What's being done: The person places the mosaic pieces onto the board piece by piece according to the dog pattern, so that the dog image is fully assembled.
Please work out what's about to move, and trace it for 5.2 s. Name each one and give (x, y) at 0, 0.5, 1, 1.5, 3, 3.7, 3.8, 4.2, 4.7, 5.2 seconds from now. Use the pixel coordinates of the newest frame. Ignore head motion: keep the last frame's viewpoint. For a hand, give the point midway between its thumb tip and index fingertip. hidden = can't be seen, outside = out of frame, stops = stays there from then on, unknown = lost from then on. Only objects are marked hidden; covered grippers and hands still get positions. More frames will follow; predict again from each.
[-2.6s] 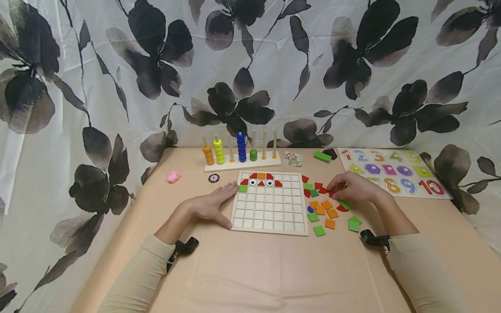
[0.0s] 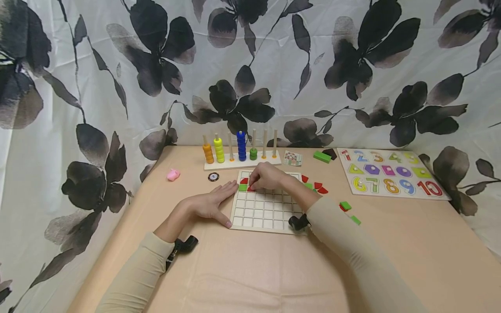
red quarter-circle tile: (318, 185) (318, 185) (318, 185) (318, 184) (294, 179) (265, 184) (267, 183) (268, 188) stops
right hand: (249, 188) (259, 174) (302, 174) (320, 182) (291, 179) (264, 189) (264, 189) (268, 187) (324, 186) (341, 205)

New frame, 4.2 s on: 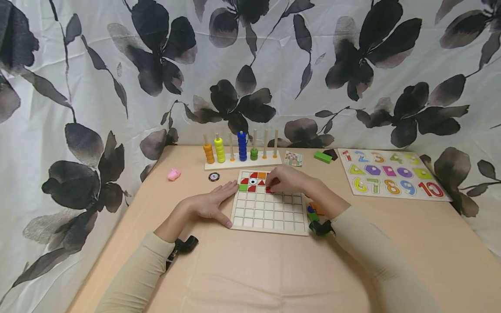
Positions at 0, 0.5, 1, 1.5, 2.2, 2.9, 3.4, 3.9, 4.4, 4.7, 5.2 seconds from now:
green square tile: (346, 206) (346, 206) (345, 204) (315, 181) (278, 190) stops
red quarter-circle tile: (324, 192) (324, 192) (324, 192) (324, 192) (324, 192) (324, 192) (324, 192) (323, 191) (304, 180) (253, 185) (242, 193)
right hand: (268, 189) (325, 188) (342, 207) (315, 180) (276, 188) (278, 188) (321, 184) (321, 193) (302, 182) (254, 184) (239, 192)

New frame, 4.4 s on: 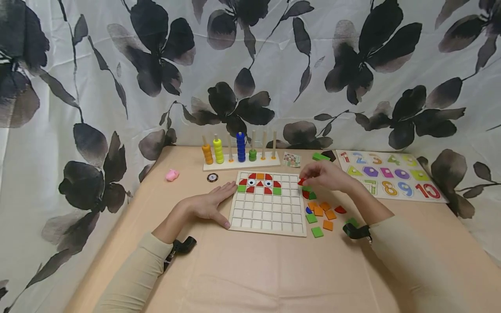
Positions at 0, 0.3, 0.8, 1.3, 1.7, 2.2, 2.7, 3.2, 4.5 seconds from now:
red quarter-circle tile: (301, 182) (251, 186) (240, 194) stops
red quarter-circle tile: (341, 210) (341, 210) (341, 210) (341, 210) (341, 210) (341, 210) (341, 210) (341, 210) (253, 187)
right hand: (300, 183) (252, 185) (238, 192) (237, 193) (238, 195) (238, 195) (241, 191) (307, 186) (251, 185)

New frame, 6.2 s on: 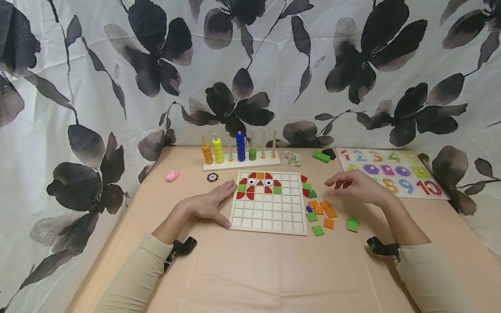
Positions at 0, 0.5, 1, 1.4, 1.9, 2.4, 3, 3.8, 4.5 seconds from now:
orange square tile: (326, 204) (326, 204) (326, 204) (326, 204) (326, 204) (327, 204) (258, 193) (259, 197) (259, 197)
right hand: (327, 189) (308, 191) (305, 194) (309, 195) (318, 198) (324, 203) (255, 195) (281, 179) (311, 196)

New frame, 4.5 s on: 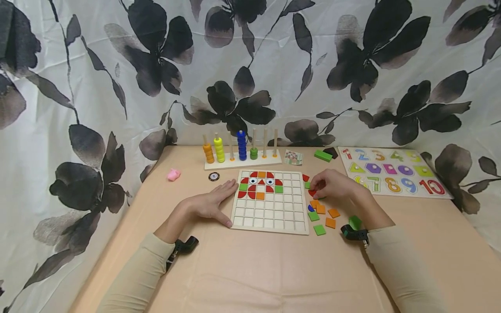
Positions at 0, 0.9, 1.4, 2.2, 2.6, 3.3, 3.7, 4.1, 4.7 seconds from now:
red quarter-circle tile: (312, 192) (276, 187) (269, 195) stops
red quarter-circle tile: (305, 177) (305, 177) (305, 177) (305, 177) (305, 177) (312, 176) (287, 175) (278, 196) (279, 198)
right hand: (312, 195) (275, 188) (266, 197) (267, 192) (298, 168) (310, 177) (286, 175) (276, 196) (276, 198)

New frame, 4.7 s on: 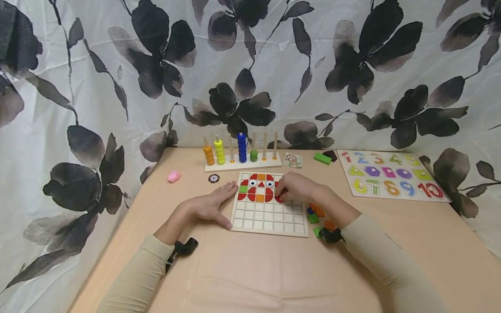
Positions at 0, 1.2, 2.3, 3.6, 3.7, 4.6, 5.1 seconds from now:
green square tile: hidden (353, 226) (273, 190) (259, 206) stops
orange square tile: (331, 212) (331, 212) (331, 212) (331, 212) (331, 212) (327, 200) (275, 204)
right hand: (276, 199) (349, 224) (273, 188) (284, 196) (298, 194) (325, 203) (275, 205)

